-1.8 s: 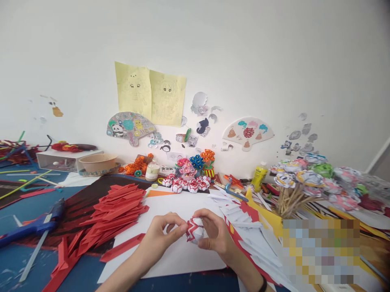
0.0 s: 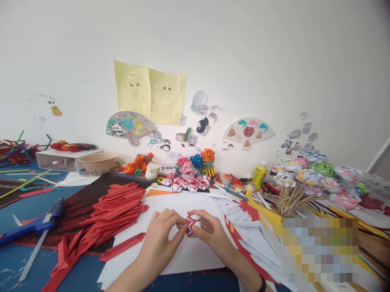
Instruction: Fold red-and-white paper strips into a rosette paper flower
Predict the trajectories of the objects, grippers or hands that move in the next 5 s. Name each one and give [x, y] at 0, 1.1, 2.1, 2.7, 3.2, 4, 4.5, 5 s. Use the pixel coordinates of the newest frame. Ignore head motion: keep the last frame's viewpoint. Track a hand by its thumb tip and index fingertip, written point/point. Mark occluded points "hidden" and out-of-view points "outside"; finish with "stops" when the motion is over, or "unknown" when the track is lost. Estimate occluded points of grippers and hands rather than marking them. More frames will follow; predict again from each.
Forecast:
right hand: [193, 226]/[188, 215] [187, 240]/[187, 219] [198, 229]/[191, 216] [196, 232]/[187, 216] [194, 234]/[186, 216] [198, 229]/[188, 211] [199, 224]/[188, 217] [200, 222]/[195, 211]

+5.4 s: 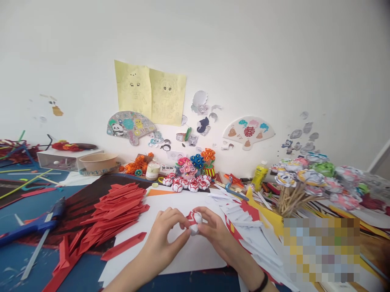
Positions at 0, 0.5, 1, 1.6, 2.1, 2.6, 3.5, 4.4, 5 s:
right hand: [198, 227]/[195, 212] [193, 229]/[195, 212] [191, 231]/[195, 218] [195, 229]/[197, 214] [194, 231]/[196, 215] stops

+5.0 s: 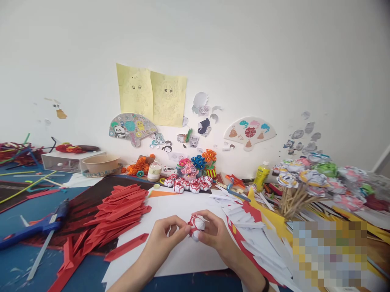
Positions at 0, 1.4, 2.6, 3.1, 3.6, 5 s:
left hand: [192, 225]/[190, 234] [192, 223]/[190, 230] [178, 246]/[191, 240] unknown
right hand: [197, 234]/[195, 217] [195, 231]/[195, 217] [197, 224]/[195, 214] [197, 226]/[195, 216] [200, 224]/[193, 213] [199, 225]/[194, 208]

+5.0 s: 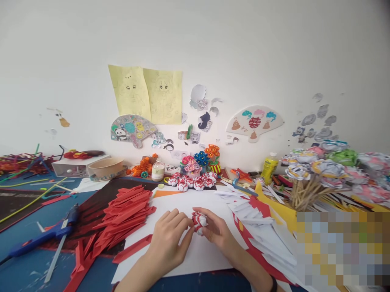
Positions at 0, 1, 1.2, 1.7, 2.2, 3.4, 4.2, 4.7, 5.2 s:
left hand: [190, 228]/[193, 230] [192, 219]/[192, 225] [192, 220]/[193, 225] [193, 224]/[193, 228] [191, 223]/[191, 226] [195, 227]/[196, 232] [187, 218]/[192, 215] [196, 234]/[197, 210] [198, 235]/[192, 205]
right hand: [201, 227]/[195, 209] [202, 228]/[197, 213] [201, 230]/[197, 214] [201, 230]/[196, 214] [201, 230]/[196, 214] [200, 233]/[196, 216] [209, 226]/[204, 196] [210, 227]/[202, 197] [208, 224]/[196, 207]

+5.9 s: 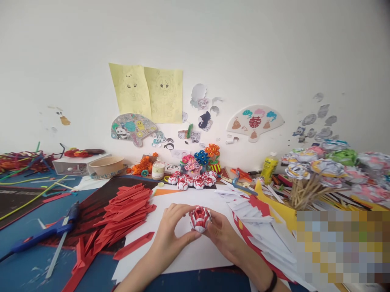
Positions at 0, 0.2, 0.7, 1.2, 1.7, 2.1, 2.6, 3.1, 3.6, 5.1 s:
red-and-white paper flower: [200, 219] [199, 221] [200, 221] [200, 220] [200, 220] [201, 219] [200, 217] [198, 217] [199, 220] [200, 227]
left hand: [201, 233]/[198, 211] [202, 236]/[197, 212] [199, 228]/[198, 213] [198, 229]/[197, 212] [200, 229]/[198, 213] [201, 231]/[198, 209] [197, 231]/[197, 207] [199, 227]/[194, 209] [199, 227]/[195, 226] [199, 224]/[196, 230]
right hand: [211, 222]/[195, 210] [212, 222]/[195, 215] [209, 225]/[194, 220] [207, 223]/[195, 216] [207, 227]/[194, 214] [208, 229]/[197, 204] [208, 230]/[199, 200] [203, 239]/[197, 204] [200, 230]/[196, 209] [201, 229]/[196, 232]

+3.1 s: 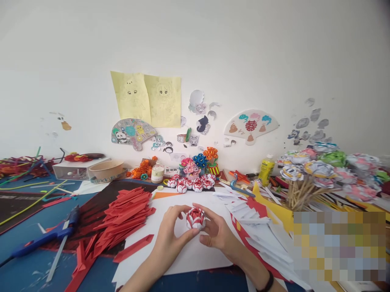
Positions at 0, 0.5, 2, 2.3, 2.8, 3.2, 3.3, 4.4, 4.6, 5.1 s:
red-and-white paper flower: [196, 218] [197, 221] [198, 228] [196, 226] [198, 224] stops
left hand: [197, 228]/[192, 211] [197, 228]/[193, 227] [197, 225]/[194, 230] [197, 225]/[194, 233] [196, 224]/[196, 233] [194, 222]/[196, 233] [193, 222]/[196, 233] [188, 224]/[190, 225] [188, 230]/[196, 226] [194, 223]/[192, 228]
right hand: [201, 238]/[195, 205] [198, 231]/[195, 210] [199, 229]/[194, 232] [200, 228]/[191, 228] [200, 224]/[190, 219] [200, 224]/[190, 214] [201, 225]/[191, 214] [197, 232]/[190, 222] [197, 227]/[192, 220] [198, 233]/[191, 217]

